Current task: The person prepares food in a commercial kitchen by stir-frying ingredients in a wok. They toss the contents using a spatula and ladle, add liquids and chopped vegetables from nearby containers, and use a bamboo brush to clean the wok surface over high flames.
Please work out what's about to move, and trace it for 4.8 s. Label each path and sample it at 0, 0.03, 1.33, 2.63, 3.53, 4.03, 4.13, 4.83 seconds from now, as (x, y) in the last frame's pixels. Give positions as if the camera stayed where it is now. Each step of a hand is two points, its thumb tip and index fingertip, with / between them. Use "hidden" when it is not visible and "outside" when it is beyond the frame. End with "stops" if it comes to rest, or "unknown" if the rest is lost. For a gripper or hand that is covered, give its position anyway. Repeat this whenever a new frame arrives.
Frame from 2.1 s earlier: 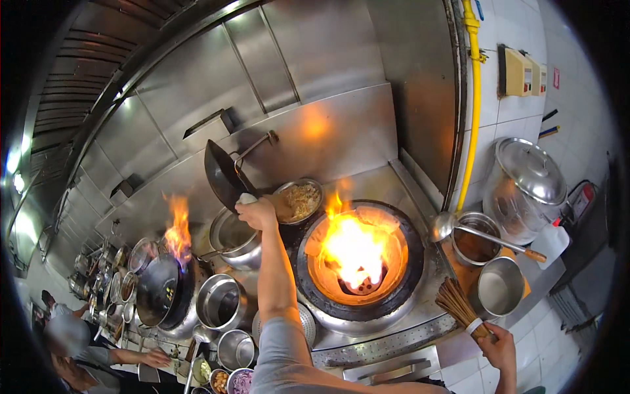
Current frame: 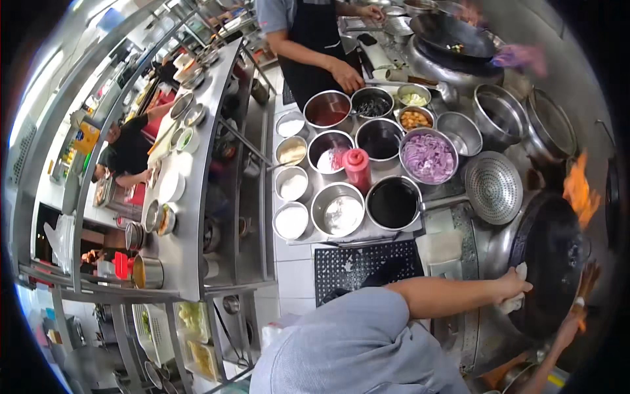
black wok: (549, 266) (547, 263) (556, 276) (550, 282) (546, 271) (547, 261) stops
bamboo wok brush: (585, 291) (581, 282) (586, 304) (475, 359) stops
grey cloth: (514, 291) (510, 288) (439, 242) stops
steel ladle with wooden handle: outside outside outside outside outside (531, 353) (538, 358) (518, 392)
left hand: (524, 284)/(513, 270) (522, 282)/(512, 268) (500, 297)/(515, 280) (514, 304)/(514, 298) (513, 309)/(514, 302) (497, 326)/(512, 315) (478, 327)/(494, 317) (392, 310)/(397, 300)
right hand: (567, 308)/(572, 302) (565, 300)/(570, 294) (569, 323)/(572, 325) outside outside (483, 375)/(507, 371) (482, 388)/(508, 383) (516, 290)/(535, 269)

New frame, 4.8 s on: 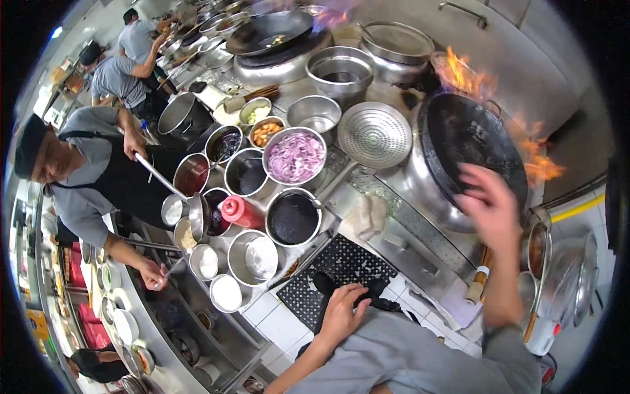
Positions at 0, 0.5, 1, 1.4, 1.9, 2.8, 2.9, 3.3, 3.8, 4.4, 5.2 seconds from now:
steel ladle with wooden handle: (543, 276) (543, 276) (543, 276) (543, 276) (543, 276) (543, 276) (543, 276) (543, 276) (543, 276) (543, 276) (539, 263)
steel bowl for sliced meat and seafood: (132, 361) (132, 361) (132, 361) (132, 361) (132, 361) (132, 361) (132, 361) (132, 361) (121, 368) (360, 165) (462, 127)
handful of sliced red onion: hidden hidden (297, 139) (312, 125) (449, 117) (482, 162) stops
left hand: (369, 301)/(367, 290) (316, 311)/(312, 303) (307, 310)/(303, 302) (312, 315)/(307, 309) (319, 303)/(316, 295) (284, 321)/(279, 314) (262, 330)/(256, 324) (161, 374)/(165, 373) (136, 367)/(134, 361) (329, 202)/(327, 201) (449, 143)/(447, 144)
right hand: (469, 204)/(474, 172) (295, 165)/(290, 152) (298, 144)/(297, 129) (306, 133)/(308, 127) (444, 107)/(443, 108) (450, 87)/(445, 86) (365, 93)/(360, 92) (338, 131)/(332, 124) (320, 135)/(318, 129) (521, 206)/(521, 192) (535, 295)/(539, 290)

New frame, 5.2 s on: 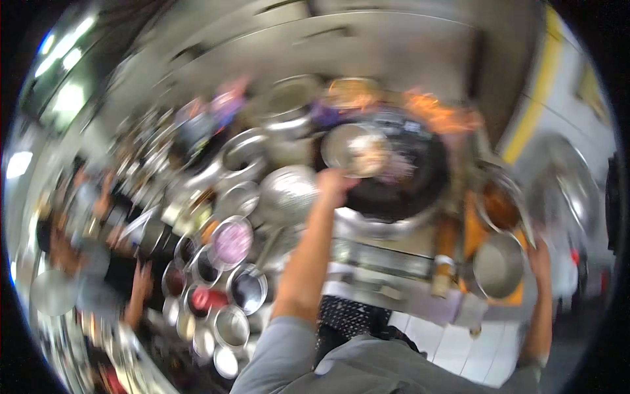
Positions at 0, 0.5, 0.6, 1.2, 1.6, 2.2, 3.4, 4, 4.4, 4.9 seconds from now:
steel ladle with wooden handle: (522, 212) (512, 197) (509, 193) (530, 263) (528, 257) (450, 192) (519, 213) (515, 229) stops
steel bowl for sliced meat and seafood: (354, 151) (343, 145) (337, 149) (343, 142) (338, 148) (348, 144) (217, 208) (182, 367) (187, 352) (211, 261)
handful of sliced red onion: hidden hidden hidden hidden hidden hidden hidden hidden (240, 225) (305, 157)
left hand: (353, 171)/(353, 172) (346, 174)/(334, 175) (331, 177)/(334, 180) (322, 159)/(322, 159) (317, 164)/(316, 165) (327, 155)/(326, 163) (227, 240)/(229, 240) (194, 387)/(200, 391) (196, 375)/(201, 379) (218, 284)/(221, 292)
right hand: (531, 245)/(534, 237) (524, 223)/(523, 216) (528, 233)/(526, 225) (519, 298)/(529, 280) (524, 298)/(525, 283) (450, 219)/(454, 200) (535, 235)/(534, 216) (248, 243)/(237, 231) (245, 230)/(240, 225) (298, 162)/(299, 154)

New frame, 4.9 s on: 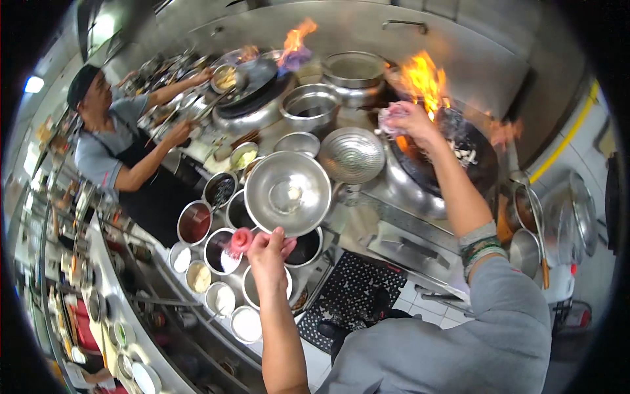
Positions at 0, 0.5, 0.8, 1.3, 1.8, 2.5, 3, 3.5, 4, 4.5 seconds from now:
steel ladle with wooden handle: (537, 225) (537, 225) hidden hidden hidden (455, 173) (500, 172) (525, 189) (495, 165) (257, 279)
steel bowl for sliced meat and seafood: (287, 194) (452, 103) (355, 110) outside outside stops
steel bowl for noodles and vegetables: outside outside outside outside outside (166, 392) (372, 163) (439, 107) (348, 130) outside
left hand: (276, 227)/(278, 237) (423, 115)/(419, 114) (330, 137)/(328, 143) outside outside outside (344, 192)/(342, 188) (418, 116)/(416, 106) (340, 165)/(340, 169) outside
right hand: (386, 121)/(386, 115) (430, 127)/(426, 118) (487, 143)/(485, 137) (528, 200)/(531, 201) (519, 182)/(521, 192) (466, 217)/(469, 191) (508, 215)/(506, 190) (543, 245)/(543, 216) (498, 237)/(501, 209) (332, 288)/(320, 254)

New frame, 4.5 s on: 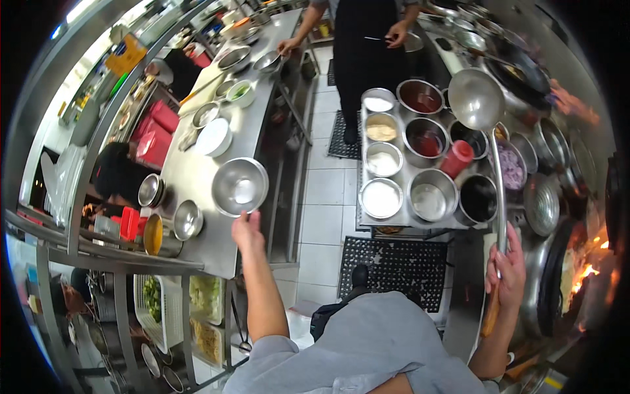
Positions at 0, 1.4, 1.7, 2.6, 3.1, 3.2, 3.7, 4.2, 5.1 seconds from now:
steel ladle with wooden handle: (498, 187) (511, 194) (572, 301) (557, 337) (558, 342) (559, 346) (562, 337) (559, 338) (566, 305)
right hand: (502, 252)/(509, 224) (512, 249)/(511, 221) (560, 327)/(567, 311) (531, 383)/(547, 364) (536, 377)/(551, 359) (537, 382)/(551, 364) (540, 374)/(551, 360) (535, 380)/(551, 360) (550, 326)/(560, 318)

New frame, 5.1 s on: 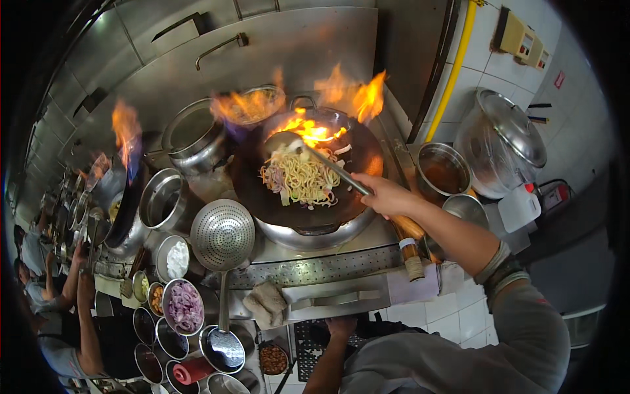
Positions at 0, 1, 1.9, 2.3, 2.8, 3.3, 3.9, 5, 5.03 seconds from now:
black wok: (307, 169) (310, 187) (313, 171) stops
steel ladle with wooden handle: (340, 172) (377, 173) (499, 263) (492, 278) (502, 279) (472, 239) (386, 154) hidden hidden
left hand: (355, 318)/(343, 306) (342, 268)/(337, 269) (341, 322)/(333, 307) (345, 327)/(336, 307) (352, 336)/(340, 316) (406, 317)/(404, 300) (422, 285)/(415, 273) outside unknown
right hand: (367, 198)/(357, 174) (436, 194)/(412, 180) (505, 315)/(513, 283) (492, 311)/(496, 287) (514, 289)/(513, 296) (496, 248)/(493, 251) (412, 196)/(401, 170) unknown

